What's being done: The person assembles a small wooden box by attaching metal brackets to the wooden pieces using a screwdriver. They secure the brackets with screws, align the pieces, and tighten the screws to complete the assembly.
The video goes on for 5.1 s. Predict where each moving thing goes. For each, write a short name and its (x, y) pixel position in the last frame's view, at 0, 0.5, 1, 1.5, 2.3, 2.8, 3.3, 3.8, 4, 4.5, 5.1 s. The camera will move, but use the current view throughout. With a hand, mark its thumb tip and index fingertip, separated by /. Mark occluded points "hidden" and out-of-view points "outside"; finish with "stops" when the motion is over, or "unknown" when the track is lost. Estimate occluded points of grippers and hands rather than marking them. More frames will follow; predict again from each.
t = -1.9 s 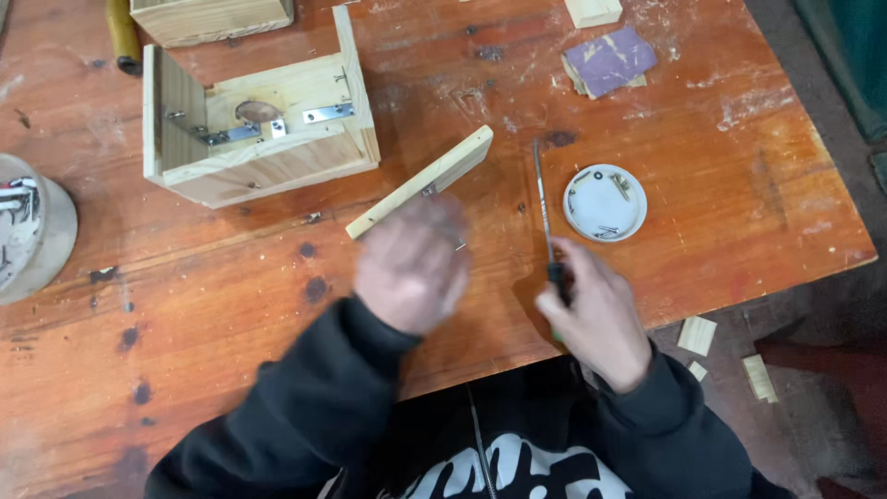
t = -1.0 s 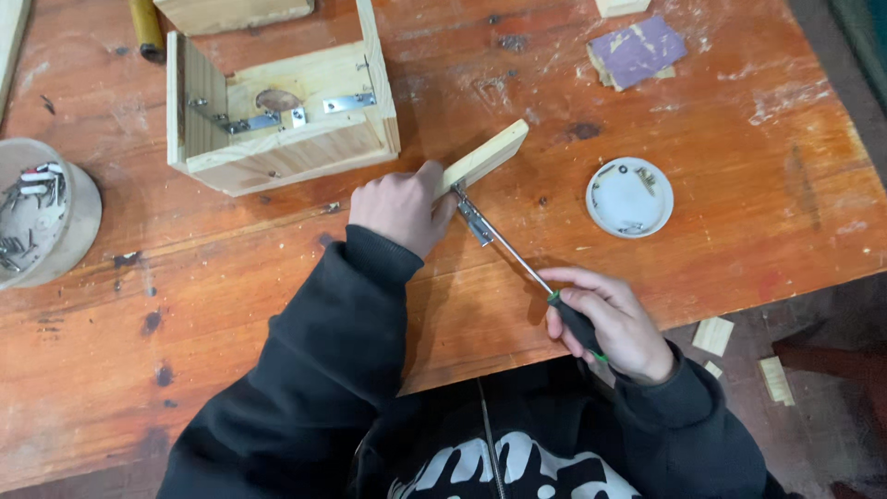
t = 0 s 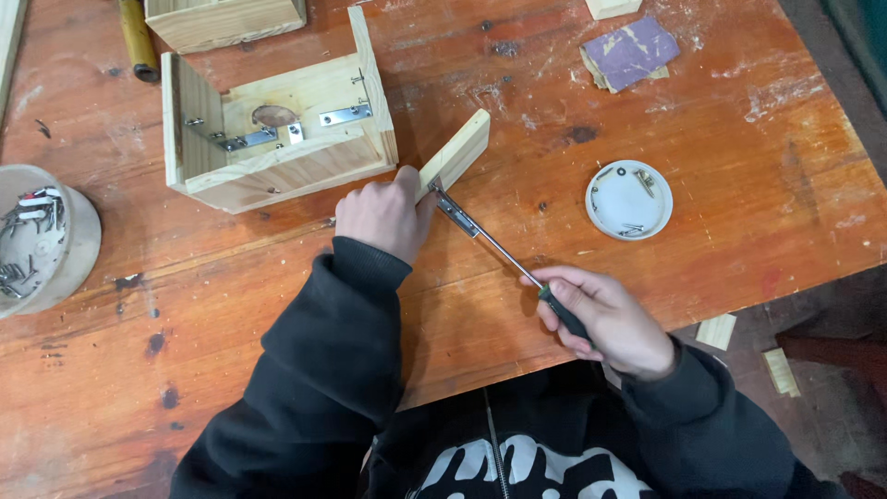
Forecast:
right hand: (555, 287)/(530, 281) (549, 286)/(540, 270) (539, 292)/(527, 268) (553, 279)/(525, 280) (550, 279)/(522, 282) (553, 281)/(531, 271) (539, 297)/(531, 279) (543, 289)/(537, 274) (540, 294)/(539, 280) (537, 296)/(534, 283) (542, 290)/(540, 280)

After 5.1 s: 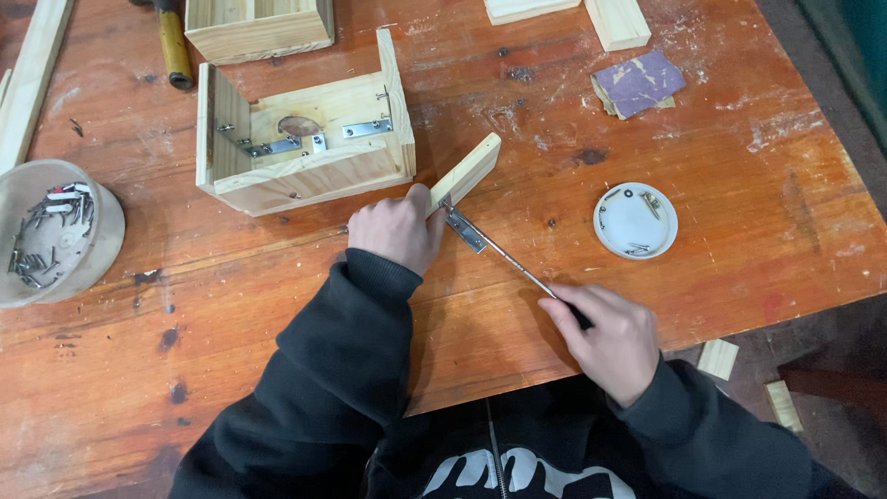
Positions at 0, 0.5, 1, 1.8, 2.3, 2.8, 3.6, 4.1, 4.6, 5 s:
black and green screwdriver: (532, 279) (535, 284) (536, 285) (577, 259) (502, 193) (502, 193) (502, 193) (502, 193) (519, 232) (563, 250)
small metal screw: hidden hidden (444, 210) (443, 210) (442, 214) (472, 227) hidden hidden hidden hidden
left hand: (437, 214)/(418, 217) (443, 207)/(414, 216) (441, 207)/(416, 213) (432, 219)/(413, 220) (433, 223)/(411, 226) (431, 221)/(409, 224) (622, 277)/(619, 237) (578, 254)/(593, 212) (454, 198)/(447, 160) (439, 228)/(417, 179)
right hand: (553, 299)/(552, 290) (565, 319)/(556, 297) (565, 321)/(563, 298) (580, 286)/(586, 268) (466, 229)/(470, 213) (482, 228)/(479, 226) (634, 237)/(631, 227) (596, 264)/(595, 252) (523, 276)/(531, 232) (565, 283)/(573, 264)

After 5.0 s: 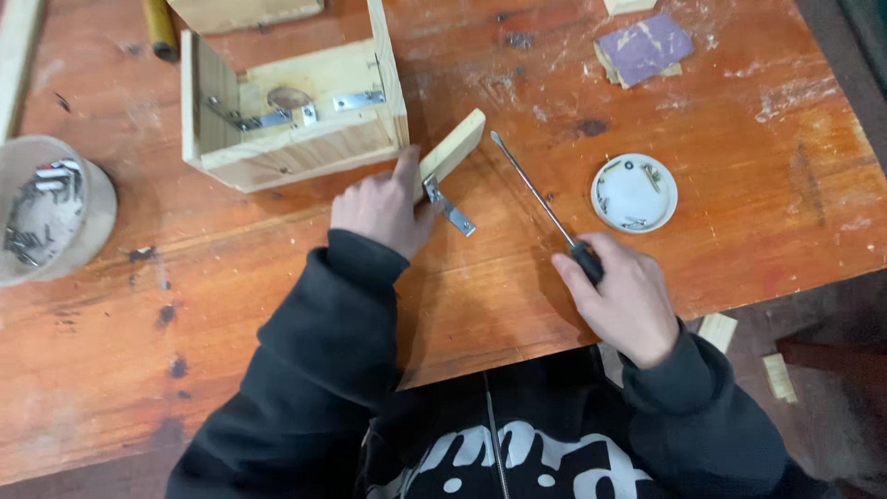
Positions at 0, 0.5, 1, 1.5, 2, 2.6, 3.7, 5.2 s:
black and green screwdriver: (561, 229) (522, 271) (522, 262) (518, 264) (510, 268) (526, 268) (526, 267) (536, 262)
left hand: (435, 207)/(412, 156) (424, 199)/(401, 191) stops
right hand: (561, 263)/(571, 243) (544, 292)/(533, 277) (541, 281)/(533, 265) (541, 291)/(526, 273) (525, 287)/(512, 266) (548, 271)/(525, 265) (554, 278)/(535, 261) (548, 281)/(550, 260)

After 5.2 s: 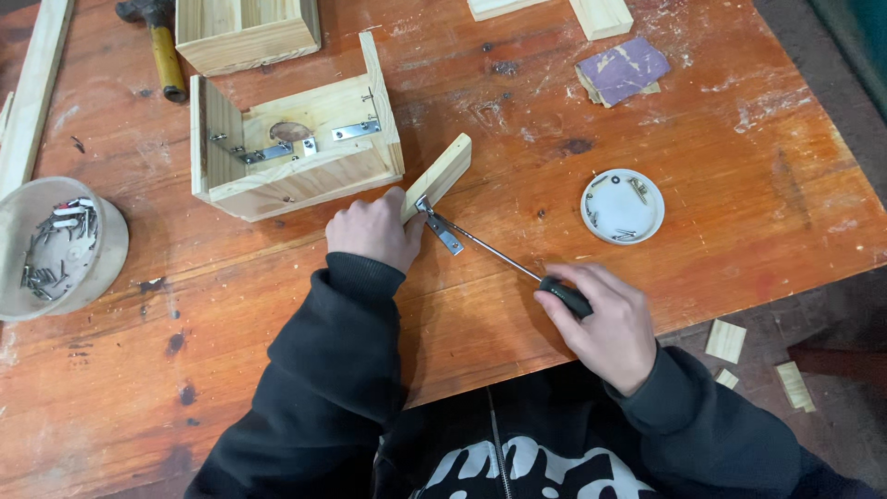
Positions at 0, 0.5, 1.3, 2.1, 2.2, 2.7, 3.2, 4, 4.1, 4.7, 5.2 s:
black and green screwdriver: (529, 274) (526, 270) (506, 265) (498, 273) (493, 280) (485, 298) (466, 207) stops
metal L-shaped bracket: (442, 231) (439, 232) (442, 234) (448, 239) (446, 238) (445, 234) (447, 240) (437, 241) (438, 241) (438, 244) (446, 253)
small metal screw: (443, 222) (439, 219) (439, 218) (438, 227) (437, 225) (432, 222) (428, 223) (432, 234) (436, 227) (461, 189) hidden
left hand: (419, 222)/(396, 218) (417, 220)/(397, 219) (420, 224)/(398, 223) (419, 230)/(399, 227) (418, 228)/(398, 226) (418, 220)/(394, 219) (416, 232)/(397, 230) (412, 236)/(392, 226) (411, 237)/(390, 227) (428, 223)/(389, 174) (420, 219)/(416, 197)
right hand: (542, 292)/(543, 271) (545, 294)/(531, 281) (534, 285)/(536, 272) (542, 301)/(535, 282) (542, 307)/(531, 288) (539, 313)/(530, 287) (511, 231)/(511, 223) (440, 240)/(445, 236) (448, 236)/(451, 237) (465, 215)/(460, 205) (467, 208)/(468, 202)

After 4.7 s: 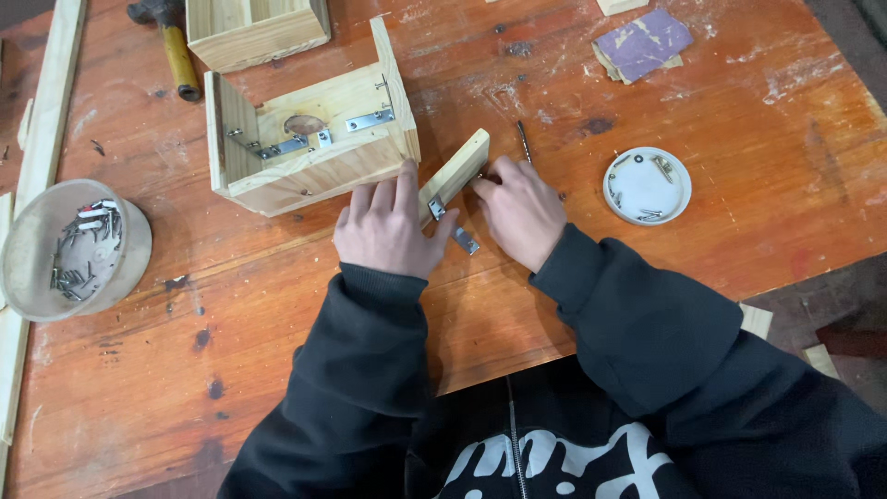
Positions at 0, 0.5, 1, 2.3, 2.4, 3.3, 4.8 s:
metal L-shaped bracket: (457, 233) (468, 241) (440, 214) (440, 214) (440, 214) (440, 214) (451, 227)
small metal screw: (480, 176) hidden hidden hidden (507, 210) (671, 195) hidden
left hand: (449, 211)/(409, 162) (443, 205)/(439, 183) (487, 233)/(503, 226) (491, 223)/(488, 202) (512, 229)/(505, 198) (632, 206)/(647, 193) (420, 242)/(403, 208)
right hand: (485, 202)/(479, 192) (486, 195)/(488, 188) (485, 222)/(486, 212) (516, 227)/(503, 216) (526, 226)/(522, 215) (688, 198)/(686, 200) (470, 246)/(481, 233)

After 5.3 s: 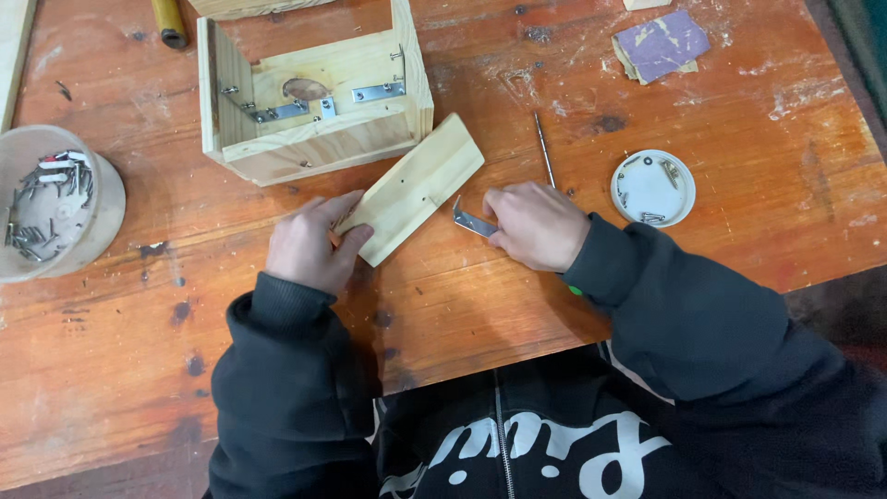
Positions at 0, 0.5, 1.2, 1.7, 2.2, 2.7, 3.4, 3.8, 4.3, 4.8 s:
small rectangular wooden board: (410, 189) (413, 197) (413, 197) (413, 197) (413, 197) (413, 197) (409, 223) (348, 286) (165, 348) (119, 361)
metal L-shaped bracket: (471, 222) (474, 233) (585, 146) (622, 106) (620, 107) (624, 117) (624, 117) (624, 117) hidden hidden
left hand: (366, 227)/(360, 194) (452, 259)/(436, 207) (543, 194)/(558, 184) (600, 133)/(595, 130) (604, 135)/(593, 137) (541, 200)/(506, 222) (396, 298)/(343, 242) (361, 362)/(296, 327) (235, 404)/(156, 409) (246, 378)/(105, 369)
right hand: (493, 237)/(498, 224) (499, 249)/(501, 243) (626, 174)/(633, 171) (672, 116)/(675, 112) (661, 125)/(657, 125) (590, 181)/(591, 171) (457, 205)/(464, 157) (403, 266)/(392, 196) (236, 286)/(190, 243) (251, 292)/(201, 252)

